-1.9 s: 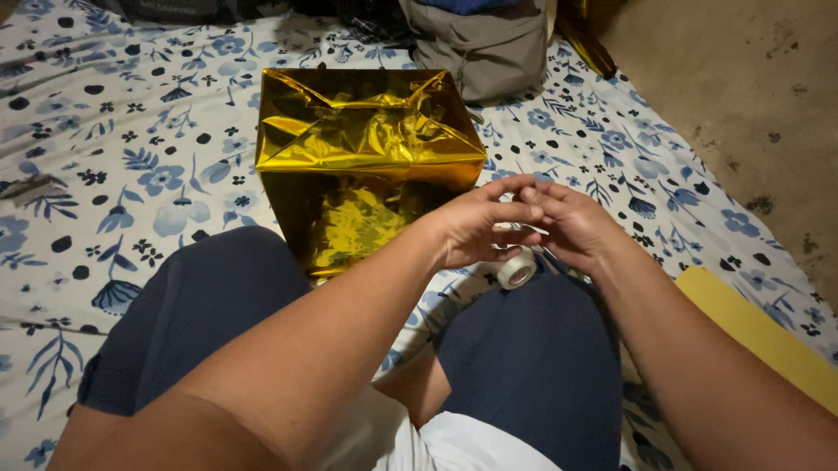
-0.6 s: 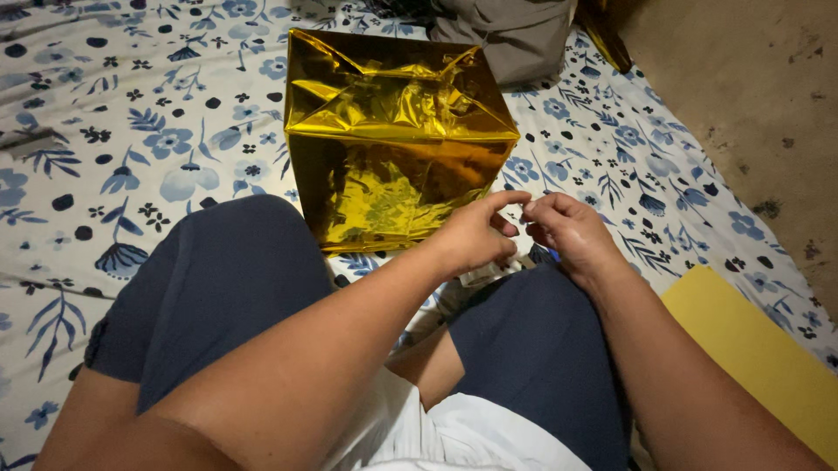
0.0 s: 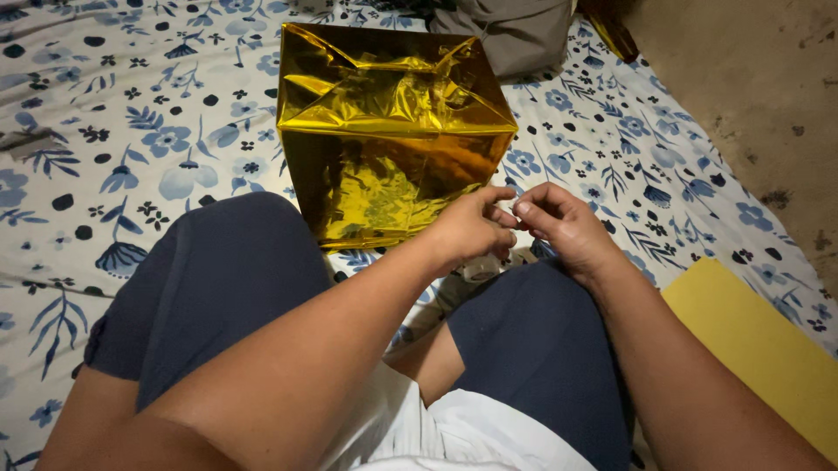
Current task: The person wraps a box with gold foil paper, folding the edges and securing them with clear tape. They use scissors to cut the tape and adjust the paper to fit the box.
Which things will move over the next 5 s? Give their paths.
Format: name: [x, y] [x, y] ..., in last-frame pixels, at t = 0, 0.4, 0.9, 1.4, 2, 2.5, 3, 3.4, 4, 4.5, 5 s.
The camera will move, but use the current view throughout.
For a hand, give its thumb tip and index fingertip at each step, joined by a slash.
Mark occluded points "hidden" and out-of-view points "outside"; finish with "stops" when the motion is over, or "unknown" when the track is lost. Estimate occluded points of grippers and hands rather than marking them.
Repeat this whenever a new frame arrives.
left hand: [513, 240]/[518, 195] [510, 229]/[515, 203] [510, 233]/[512, 193] [515, 221]/[518, 200] [513, 213]/[514, 194] [515, 224]/[516, 198] [517, 232]/[518, 197] [511, 231]/[515, 203] [507, 232]/[509, 205] [507, 218]/[507, 197] [504, 222]/[503, 201]
right hand: [520, 207]/[520, 207] [519, 207]/[516, 204] [520, 209]/[518, 207] [522, 208]/[520, 208] [527, 200]/[521, 205] [518, 208]/[521, 209] [546, 195]/[536, 203] [528, 202]/[523, 214] [529, 206]/[520, 212] [533, 196]/[527, 215] [525, 198]/[529, 207]

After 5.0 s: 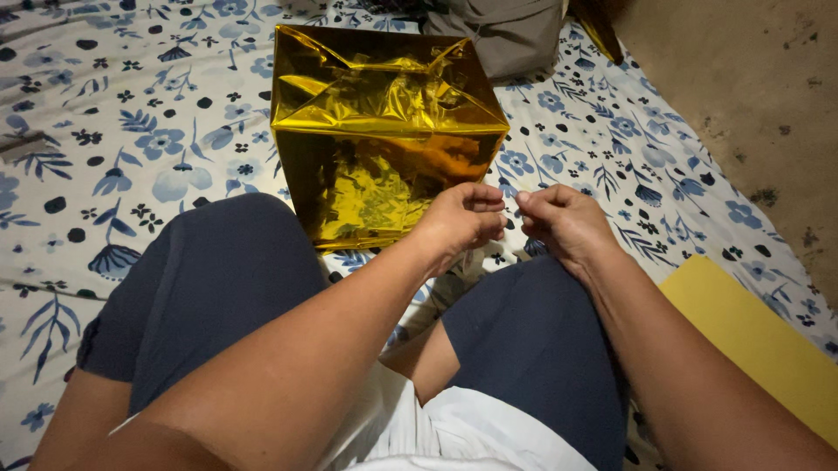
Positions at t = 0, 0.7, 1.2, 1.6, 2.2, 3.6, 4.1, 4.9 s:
small tape roll: [469, 264] [480, 250] [436, 229] [402, 225] [389, 221] [534, 227] [553, 210] [573, 139]
blue-handled scissors: hidden [540, 247] hidden hidden hidden [556, 244] [602, 223] [594, 180]
left hand: [502, 220]/[500, 199] [512, 199]/[509, 185] [467, 163]/[465, 151] [427, 160]/[427, 151] [425, 150]/[428, 145] [537, 177]/[536, 196] [538, 161]/[539, 170] [533, 97]/[536, 115]
right hand: [523, 196]/[527, 205] [542, 192]/[528, 183] [497, 35]/[495, 76] [246, 82]/[234, 68] [17, 23]/outside [570, 264]/[584, 262] [601, 219]/[598, 235] [634, 193]/[586, 237]

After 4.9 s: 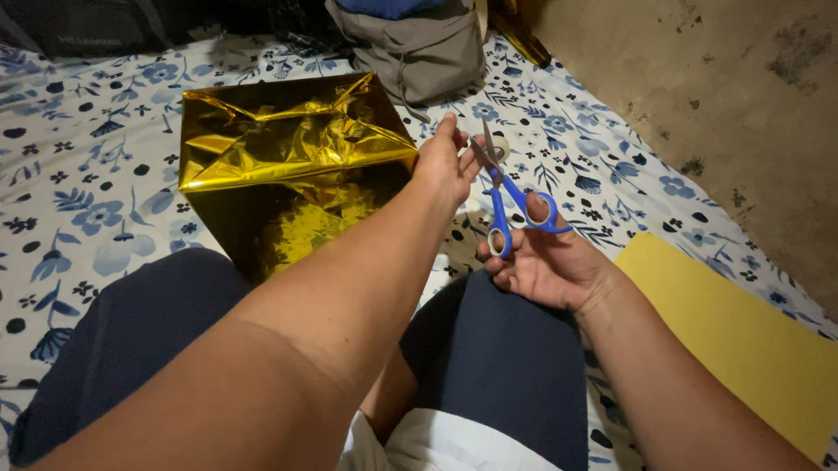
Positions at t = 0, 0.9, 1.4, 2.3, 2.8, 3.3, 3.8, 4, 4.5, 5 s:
small tape roll: [495, 149] [492, 155] [488, 170] [478, 182] hidden hidden hidden hidden hidden [432, 222]
blue-handled scissors: [504, 190] [487, 179] [477, 176] [465, 187] [458, 194] [453, 231] [441, 246] [436, 251] [423, 266] [423, 266]
short strip of tape: hidden hidden hidden hidden hidden hidden hidden hidden [470, 173] [423, 134]
left hand: [449, 117]/[457, 132] [450, 120]/[456, 129] [450, 134]/[457, 144] [445, 147]/[456, 158] [429, 153]/[441, 166] [442, 164]/[438, 184] [456, 171]/[462, 188] [463, 165]/[472, 181] [464, 145]/[467, 150] [414, 138]/[406, 117]
right hand: [540, 197]/[507, 245] [512, 183]/[478, 227] [497, 176]/[471, 221] [482, 181]/[460, 216] [454, 189]/[458, 231] [450, 232]/[466, 251] [459, 251]/[457, 255] [475, 227]/[467, 227] [515, 126]/[485, 177] [439, 122]/[436, 150]

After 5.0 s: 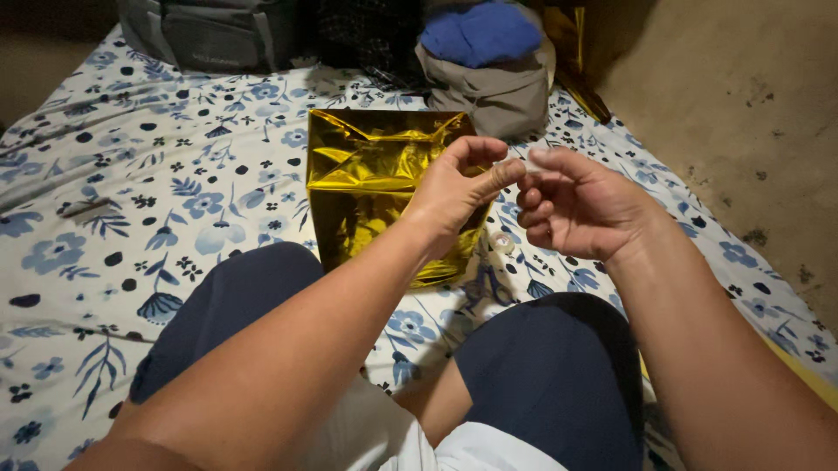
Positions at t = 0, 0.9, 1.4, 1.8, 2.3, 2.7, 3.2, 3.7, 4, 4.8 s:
gold foil wrapped box: [390, 192] [399, 203] stops
short strip of tape: [522, 165] [464, 98] [439, 98] [379, 130] [359, 138] [360, 137] [360, 142] [361, 147] hidden hidden
left hand: [517, 167]/[505, 149] [382, 157]/[377, 136] [375, 159]/[370, 156] [371, 160]/[356, 143] [363, 163]/[342, 116] [338, 148]/[347, 120] [348, 132]/[346, 128] [353, 146]/[344, 130] [354, 145]/[344, 129] [359, 148]/[368, 142]
right hand: [539, 156]/[532, 180] [476, 87]/[483, 95] [443, 84]/[447, 94] [385, 120]/[388, 127] [364, 129]/[372, 135] [366, 128]/[371, 135] [364, 135]/[373, 140] [365, 141]/[379, 145] [368, 145]/[386, 135] [403, 106]/[426, 112]

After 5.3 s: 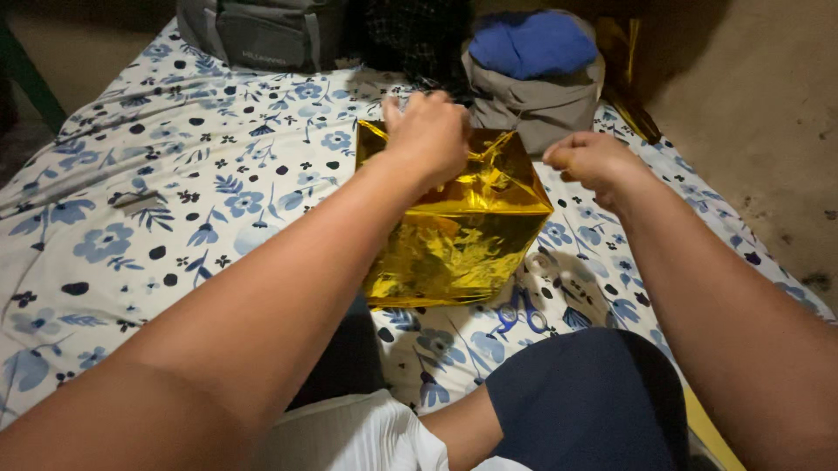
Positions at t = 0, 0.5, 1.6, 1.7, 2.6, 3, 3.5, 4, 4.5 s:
blue-handled scissors: [519, 301] [519, 301] [559, 293] [580, 291] [601, 211] [563, 189] [537, 173] [532, 172] [580, 183]
left hand: [455, 144]/[462, 136] [492, 161]/[487, 150] [493, 156]/[488, 147] [494, 155]/[489, 146] [504, 120]/[493, 124] [512, 123]/[495, 130] [522, 126]/[500, 123] [524, 127]/[499, 119] [554, 116]/[546, 115]
right hand: [546, 159]/[548, 160] [569, 251]/[568, 256] [560, 298]/[572, 307] [589, 294]/[596, 304] [592, 230]/[609, 239] [565, 216]/[591, 221] [540, 194]/[565, 199] [532, 192]/[561, 189] [578, 197]/[578, 210]

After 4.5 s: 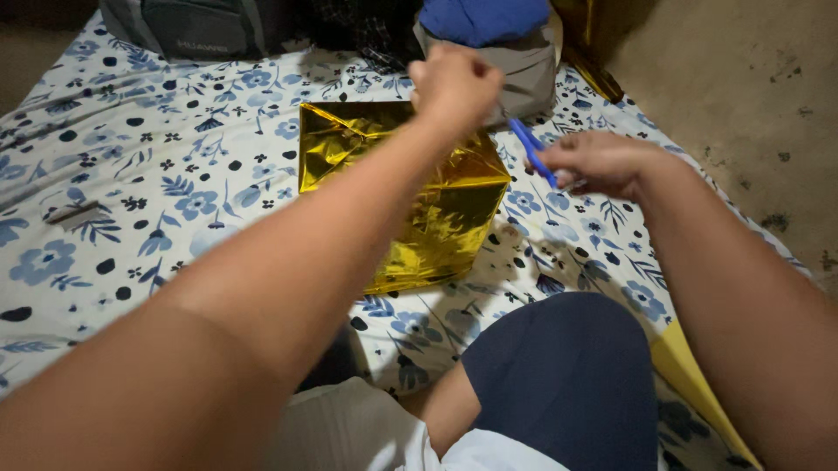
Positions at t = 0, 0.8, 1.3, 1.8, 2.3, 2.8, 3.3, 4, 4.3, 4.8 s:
blue-handled scissors: [526, 143] [520, 217] [517, 258] stops
left hand: [496, 77]/[489, 77] [568, 234]/[572, 228] [538, 237]/[530, 244] [530, 225]/[534, 233] [533, 242]/[522, 245] [503, 254]/[490, 248] [495, 254]/[480, 247] [492, 249]/[481, 250] [490, 247]/[478, 247] [488, 234]/[475, 233]
right hand: [531, 158]/[533, 172] [535, 250]/[533, 232] [558, 210]/[544, 224] [536, 229]/[535, 228] [573, 222]/[572, 225] [570, 229]/[575, 235] [567, 240]/[578, 233] [576, 228]/[578, 234] [581, 219]/[578, 232] [563, 235]/[563, 228]

